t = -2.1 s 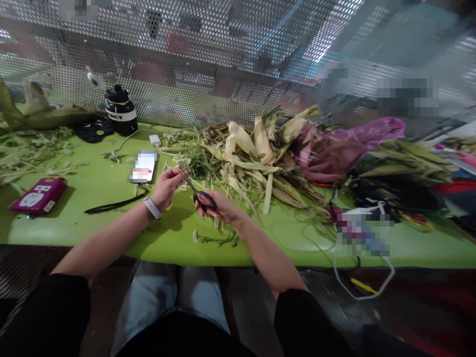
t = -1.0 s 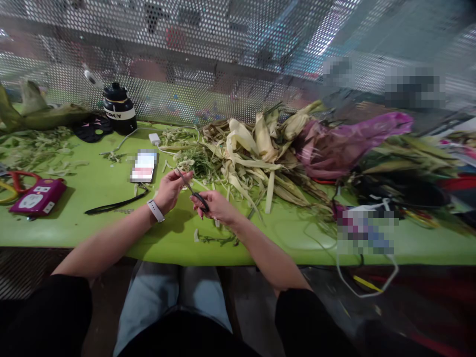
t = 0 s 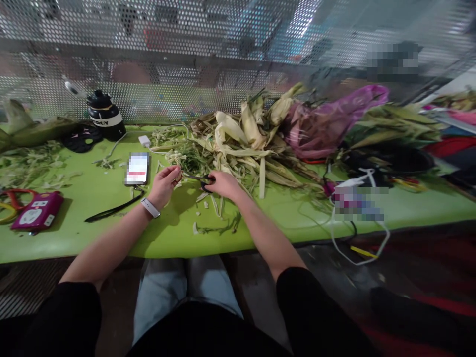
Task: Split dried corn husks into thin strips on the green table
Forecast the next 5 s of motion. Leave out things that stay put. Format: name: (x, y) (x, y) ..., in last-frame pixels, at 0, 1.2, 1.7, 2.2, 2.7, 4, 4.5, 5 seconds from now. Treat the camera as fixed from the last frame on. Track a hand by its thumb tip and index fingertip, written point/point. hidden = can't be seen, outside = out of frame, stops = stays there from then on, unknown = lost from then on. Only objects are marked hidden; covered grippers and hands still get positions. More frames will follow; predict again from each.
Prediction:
black-handled scissors: (202, 180) (196, 188) stops
small corn husk snippet: (178, 175) (188, 172) (190, 173) (192, 175) (199, 170) hidden hidden hidden
left hand: (180, 169)/(179, 168) (190, 177)/(188, 171) (191, 177)/(189, 172) (192, 180)/(191, 174) (195, 189)/(194, 184) stops
right hand: (203, 188)/(208, 182) (202, 196)/(201, 185) (202, 192)/(204, 188) (196, 179)/(195, 177) (197, 170)/(201, 170) (235, 157)/(236, 161) (224, 171)/(227, 175) (224, 167)/(233, 170)

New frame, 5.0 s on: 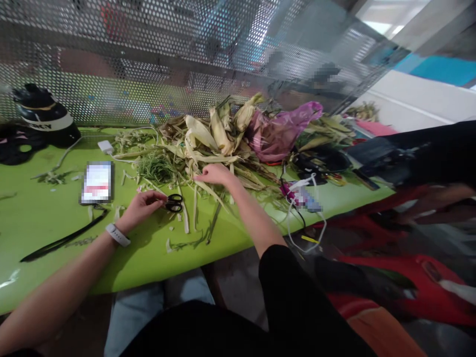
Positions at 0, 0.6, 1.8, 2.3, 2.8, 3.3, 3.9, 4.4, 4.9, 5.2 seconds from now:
pale corn husk with a wide base: (208, 188) (197, 208) (147, 195) (149, 195) (142, 195) (150, 197) (162, 196) (174, 209) (169, 194) (170, 197)
left hand: (167, 203)/(168, 199) (175, 207)/(171, 190) (163, 191)/(164, 200) (162, 189)/(161, 201) (165, 191)/(163, 203) (172, 201)/(169, 207) (176, 211)/(174, 209) (180, 231)/(178, 229) (170, 199)/(169, 198) (171, 200)/(170, 197)
right hand: (197, 176)/(205, 179) (176, 189)/(180, 195) (161, 211)/(164, 206) (162, 208)/(163, 201) (164, 210)/(168, 205) (196, 231)/(194, 217) (178, 198)/(183, 196) (166, 193)/(170, 194) (167, 197)/(170, 189) (171, 196)/(170, 192)

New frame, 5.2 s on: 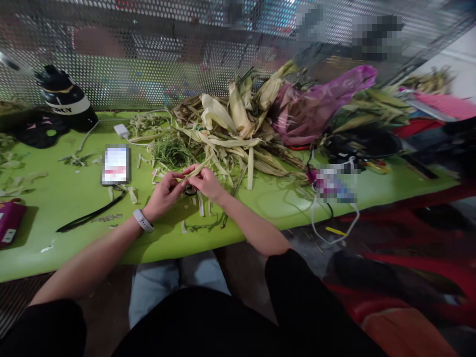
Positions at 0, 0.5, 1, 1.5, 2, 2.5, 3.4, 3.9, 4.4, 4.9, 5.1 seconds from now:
pale corn husk with a wide base: (186, 178) (185, 185) (180, 182) (179, 180) (180, 184) stops
left hand: (186, 183)/(184, 180) (191, 190)/(181, 197) (185, 180)/(175, 187) (178, 183)/(175, 184) (179, 189)/(177, 190) (179, 193)/(178, 195) (180, 194)/(177, 197) (178, 193)/(176, 198) (177, 192)/(172, 197) (175, 187)/(176, 193) (174, 188)/(175, 195)
right hand: (185, 179)/(185, 175) (183, 172)/(188, 174) (174, 192)/(175, 185) (179, 184)/(182, 187) (177, 189)/(182, 188) (177, 193)/(181, 191) (178, 193)/(181, 193) (180, 192)/(180, 193) (182, 191)/(180, 194) (183, 187)/(183, 190) (183, 188)/(184, 192)

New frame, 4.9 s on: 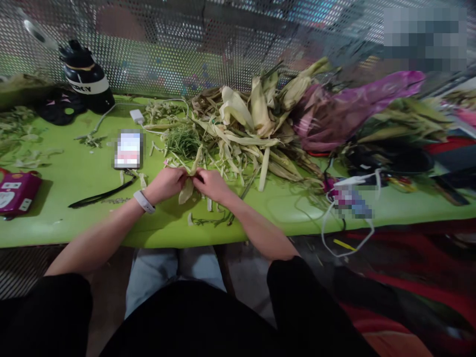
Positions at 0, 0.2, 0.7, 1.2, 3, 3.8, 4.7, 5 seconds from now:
long tapered corn husk: hidden hidden hidden (247, 146) (238, 151) (206, 164) (199, 153) (208, 160)
right hand: (193, 178)/(192, 181) (193, 179)/(193, 183) (193, 177)/(191, 177) (241, 147)/(239, 150) (236, 142)/(235, 147) (196, 172)/(200, 170) (238, 137)/(228, 153) (194, 164)/(200, 173)

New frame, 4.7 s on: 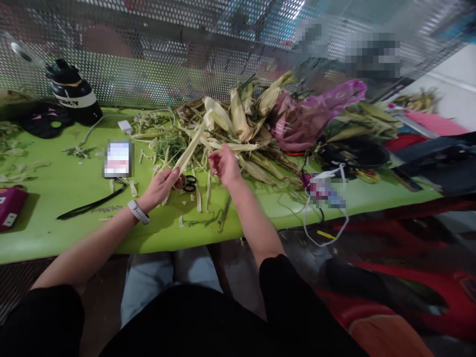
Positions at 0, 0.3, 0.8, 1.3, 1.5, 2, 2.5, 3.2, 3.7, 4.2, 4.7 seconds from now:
long tapered corn husk: (185, 159) (195, 164) (195, 164) (184, 167) (186, 165) (184, 166) (188, 166) (185, 171) (186, 173) (187, 172) (189, 176)
left hand: (182, 170)/(183, 181) (186, 177)/(182, 182) (182, 171)/(178, 176) (189, 191)/(183, 184) (187, 186)/(179, 181) (188, 187)/(182, 184) (187, 183)/(177, 179) (186, 181)/(177, 186) (184, 177)/(179, 182) stops
right hand: (220, 143)/(213, 158) (182, 169)/(188, 177) (187, 175)/(188, 178) (184, 177)/(189, 174) (180, 180)/(184, 177) (183, 179)/(187, 176) (188, 174)/(189, 173) (178, 181)/(182, 176) (183, 174)/(187, 176) stops

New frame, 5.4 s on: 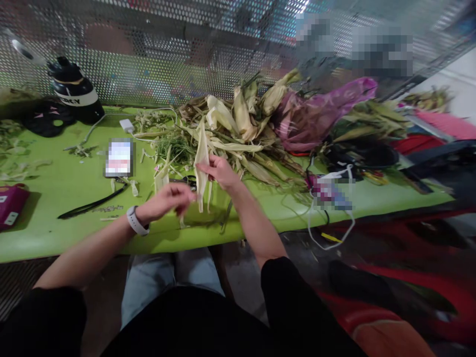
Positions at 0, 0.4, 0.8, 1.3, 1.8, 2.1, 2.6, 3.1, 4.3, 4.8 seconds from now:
long tapered corn husk: (202, 164) (184, 174) (184, 174) (184, 181) (182, 178) (181, 175) (183, 176) (127, 143) (150, 160) (154, 163)
narrow corn husk strip: hidden hidden hidden hidden hidden hidden hidden (251, 146) (175, 180) (167, 172)
left hand: (194, 206)/(187, 211) (189, 180)/(186, 183) (186, 181)/(184, 183) (184, 183)/(181, 186) (180, 181)/(177, 187) (177, 179)/(173, 186) (178, 181)/(178, 186) (130, 140)/(131, 144) (156, 162)/(147, 157) (157, 164)/(153, 167)
right hand: (196, 166)/(200, 165) (184, 187)/(188, 181) (184, 179)/(190, 180) (184, 183)/(186, 184) (184, 182)/(184, 186) (184, 180)/(185, 182) (185, 181)/(184, 184) (246, 142)/(243, 147) (167, 183)/(177, 177) (162, 174)/(169, 173)

